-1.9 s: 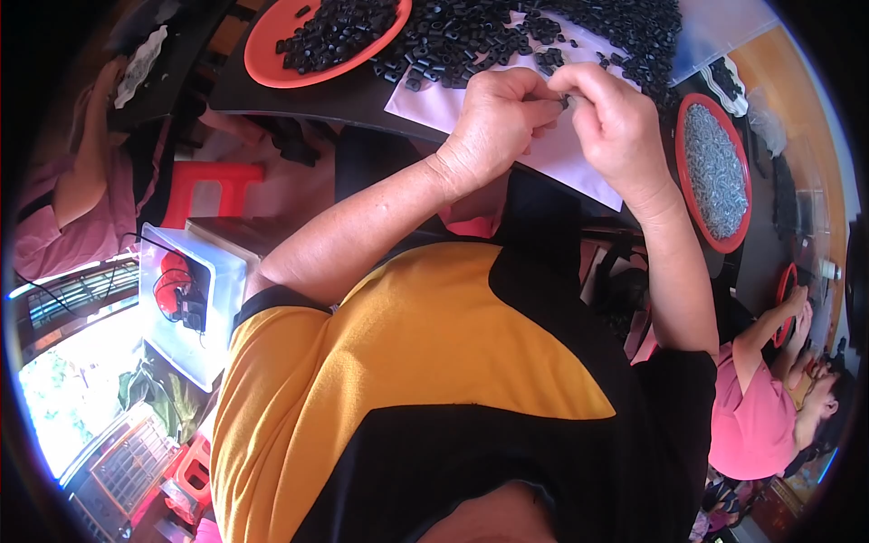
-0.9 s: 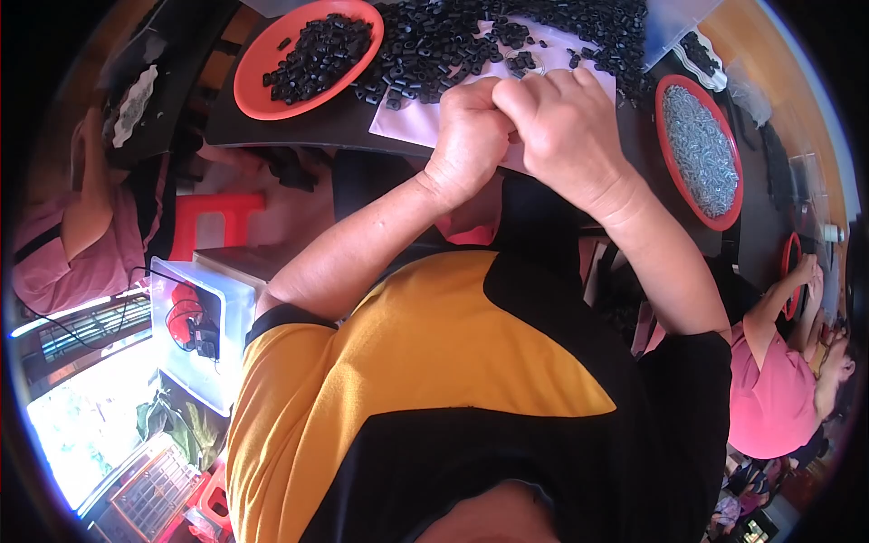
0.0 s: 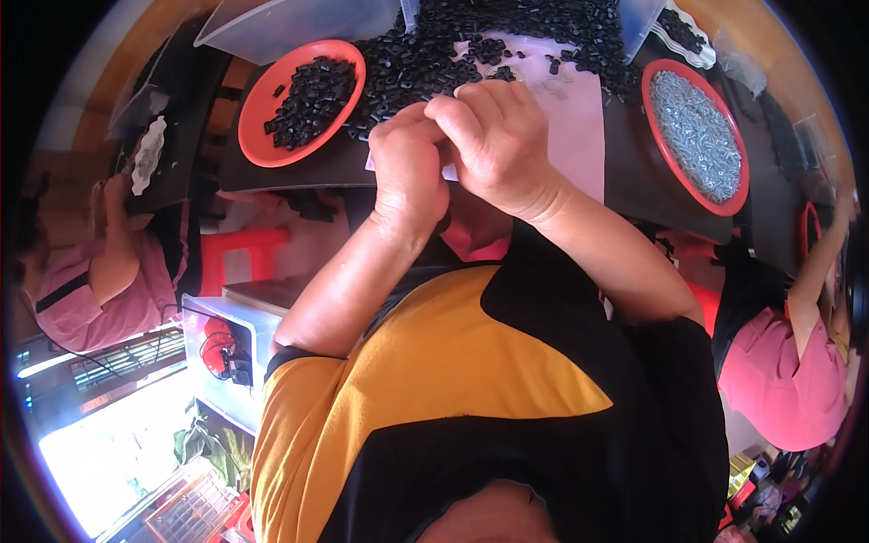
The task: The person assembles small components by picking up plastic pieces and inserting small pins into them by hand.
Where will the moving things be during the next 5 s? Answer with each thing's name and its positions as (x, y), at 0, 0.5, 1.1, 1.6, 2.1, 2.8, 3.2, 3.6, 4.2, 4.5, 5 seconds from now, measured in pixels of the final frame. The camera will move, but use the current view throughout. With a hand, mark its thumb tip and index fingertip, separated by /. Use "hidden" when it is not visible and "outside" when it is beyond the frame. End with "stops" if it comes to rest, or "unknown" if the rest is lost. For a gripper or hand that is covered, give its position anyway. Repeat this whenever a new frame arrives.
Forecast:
black plastic housing: hidden (488, 112) (492, 122) (417, 88) (349, 67) hidden hidden hidden hidden hidden hidden
black plastic housing: hidden hidden hidden hidden hidden hidden hidden (531, 81) (542, 109) (534, 114) (502, 120)
small metal spring pin: hidden hidden hidden hidden hidden hidden hidden (555, 81) (544, 102) (536, 115) hidden
left hand: (441, 122)/(456, 117) (481, 113)/(488, 122) (489, 124)/(492, 128) (450, 117)/(476, 108) (345, 72)/(348, 71) (500, 74)/(502, 67) (505, 74)/(506, 68) (521, 82)/(522, 77) (535, 110)/(537, 113) (531, 111)/(533, 118) (502, 129)/(505, 127)
right hand: (443, 131)/(445, 117) (513, 105)/(485, 95) (488, 124)/(480, 121) (461, 134)/(460, 121) (542, 74)/(532, 70) (550, 106)/(545, 96) (557, 106)/(554, 100) (562, 89)/(561, 83) (553, 100)/(546, 98) (545, 124)/(542, 107) (555, 103)/(552, 93)

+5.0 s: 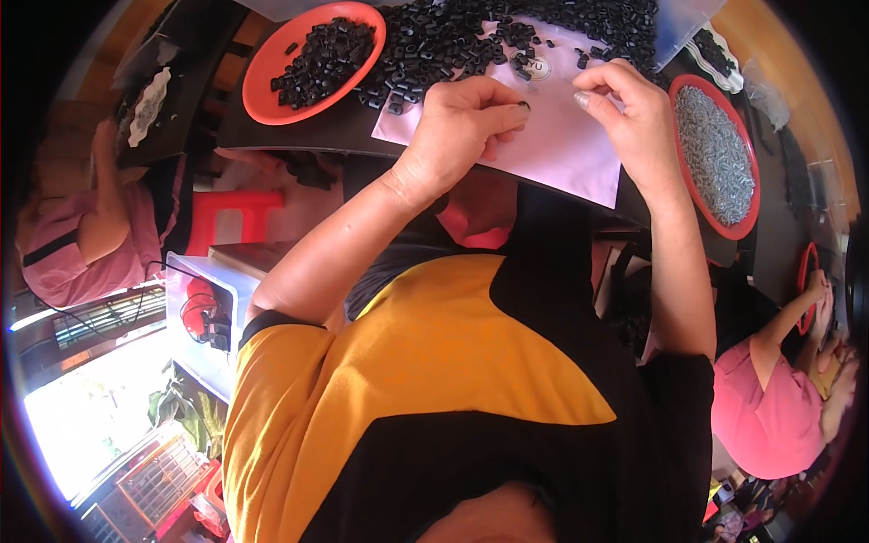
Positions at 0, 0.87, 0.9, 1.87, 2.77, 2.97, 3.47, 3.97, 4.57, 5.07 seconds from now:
small black plastic insert: hidden hidden hidden (536, 68) (523, 102) (526, 102) (526, 103) hidden hidden hidden
right hand: (581, 99)/(580, 87) (580, 48)/(572, 42) (577, 44)/(570, 39) (558, 70)/(551, 64) (534, 103)/(510, 92) (541, 104)/(512, 88) (551, 100)/(522, 89) (530, 103)/(512, 98) (537, 100)/(510, 87) (511, 110)/(495, 91)

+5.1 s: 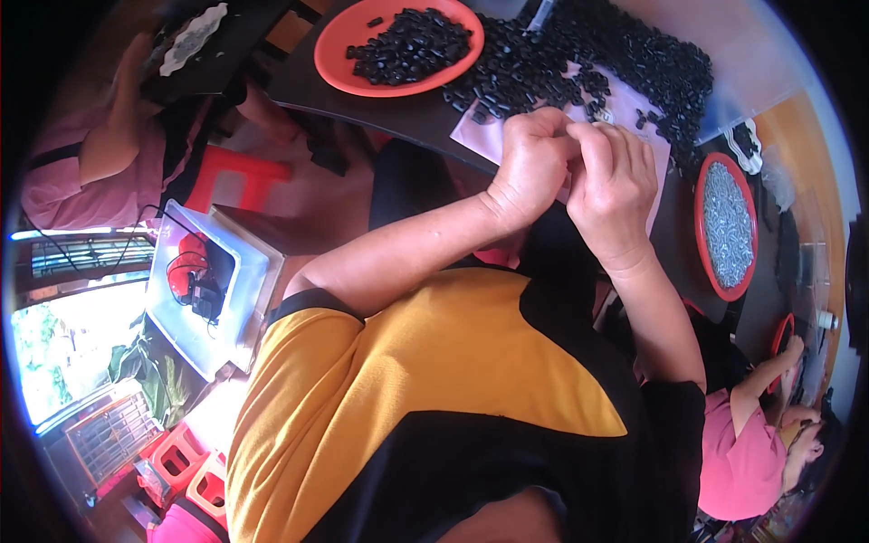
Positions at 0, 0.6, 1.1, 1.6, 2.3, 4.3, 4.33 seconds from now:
small metal spring pin: hidden hidden hidden (644, 126) (637, 129) (631, 143) (631, 143)
left hand: (578, 145)/(581, 146) (576, 131)/(583, 131) (472, 45)/(466, 40) (602, 128)/(606, 124) (621, 120)/(616, 121) (625, 150)/(621, 149) (626, 151)/(622, 150)
right hand: (581, 150)/(577, 130) (587, 138)/(587, 115) (648, 136)/(639, 120) (649, 131)/(649, 122) (641, 134)/(639, 121) (638, 145)/(637, 127) (638, 146)/(638, 128)

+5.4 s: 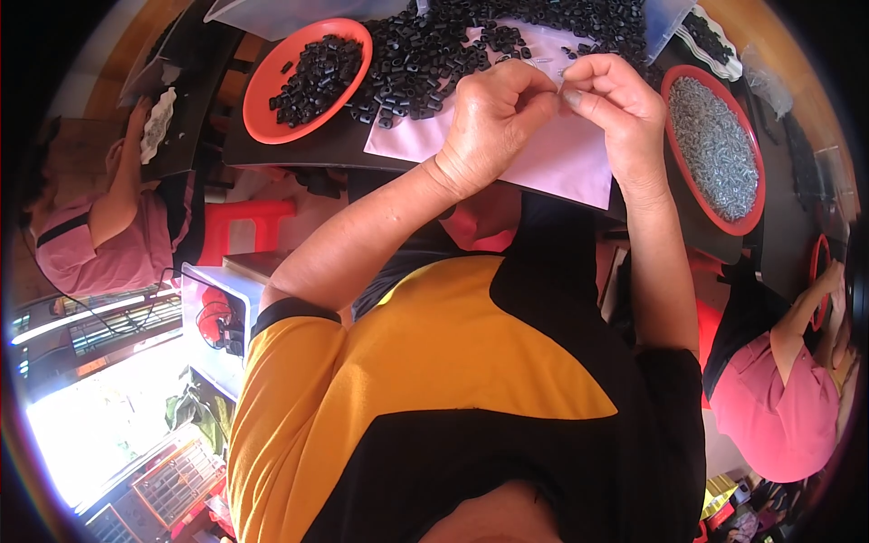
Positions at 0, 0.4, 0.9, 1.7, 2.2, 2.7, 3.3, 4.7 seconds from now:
left hand: (553, 102)/(550, 94) (549, 96)/(547, 106) (554, 108)/(552, 106) (546, 103)/(548, 111) (534, 97)/(538, 112) (508, 68)/(491, 60) (501, 69)/(496, 57) (533, 97)/(535, 95)
right hand: (572, 94)/(567, 74) (566, 98)/(563, 80) (571, 95)/(569, 76) (575, 94)/(576, 74) (554, 102)/(550, 92) (575, 87)/(570, 79) (576, 87)/(571, 80) (571, 83)/(563, 66)

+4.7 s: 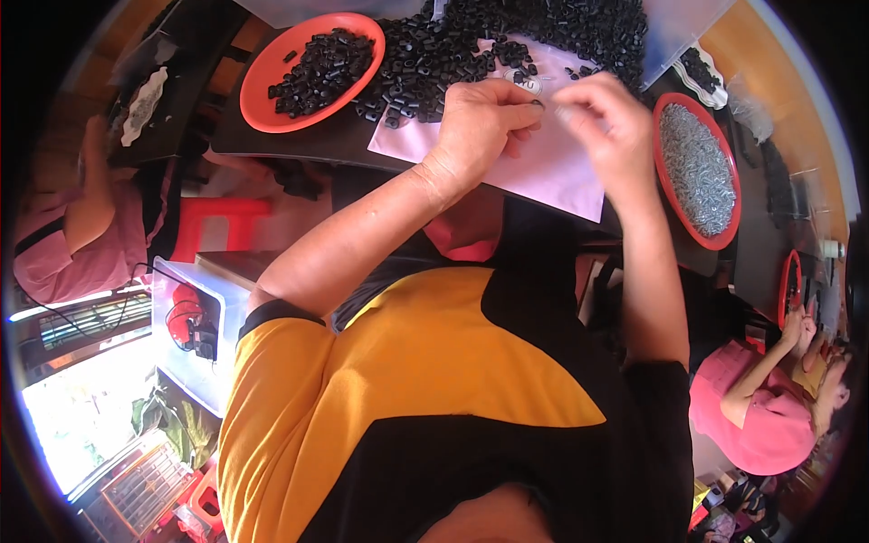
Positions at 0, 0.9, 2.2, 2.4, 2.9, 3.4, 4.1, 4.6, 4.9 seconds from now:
right hand: (578, 104)/(573, 88) (570, 73)/(563, 66) (555, 98)/(540, 88) (559, 100)/(541, 91) (545, 107)/(533, 99) (548, 100)/(531, 92) (562, 105)/(533, 91) (557, 102)/(532, 89) (545, 109)/(526, 99)

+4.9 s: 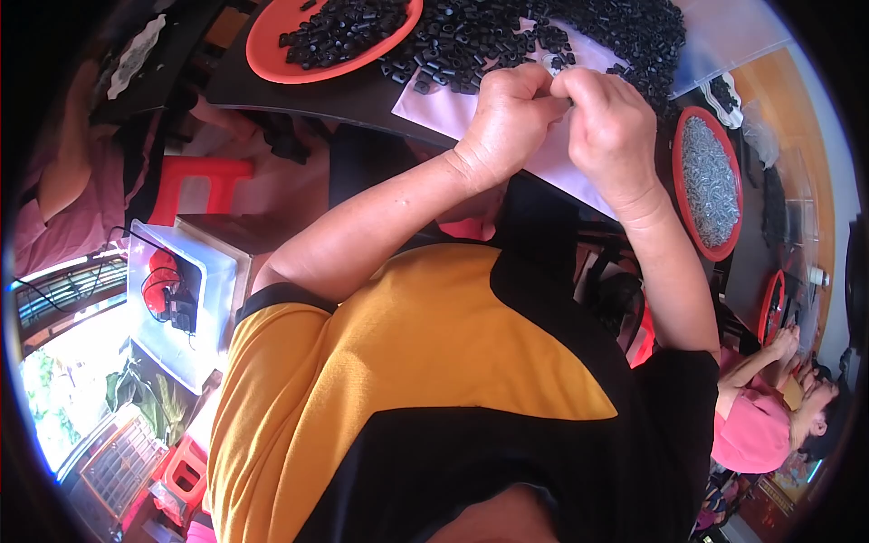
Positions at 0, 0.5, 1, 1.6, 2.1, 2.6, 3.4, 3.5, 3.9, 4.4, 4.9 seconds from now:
black plastic housing: hidden hidden hidden hidden hidden hidden (571, 65) (570, 65) (584, 70) (606, 104) (601, 131)
small metal spring pin: hidden hidden hidden hidden (629, 86) (632, 90) (618, 90) (617, 90) (619, 90) (615, 108) (607, 132)
left hand: (563, 104)/(562, 104) (560, 102)/(559, 103) (543, 98)/(552, 96) (420, 11)/(411, 2) (545, 42)/(550, 37) (553, 50)/(565, 53) (563, 66)/(562, 56) (563, 65)/(562, 55) (577, 73)/(578, 63) (596, 112)/(594, 102) (592, 136)/(592, 125)
right hand: (581, 98)/(567, 85) (587, 104)/(567, 82) (548, 98)/(545, 77) (619, 103)/(618, 93) (635, 96)/(638, 92) (633, 94)/(634, 93) (619, 95)/(621, 88) (619, 95)/(621, 88) (621, 94)/(620, 86) (623, 112)/(616, 92) (628, 125)/(607, 104)

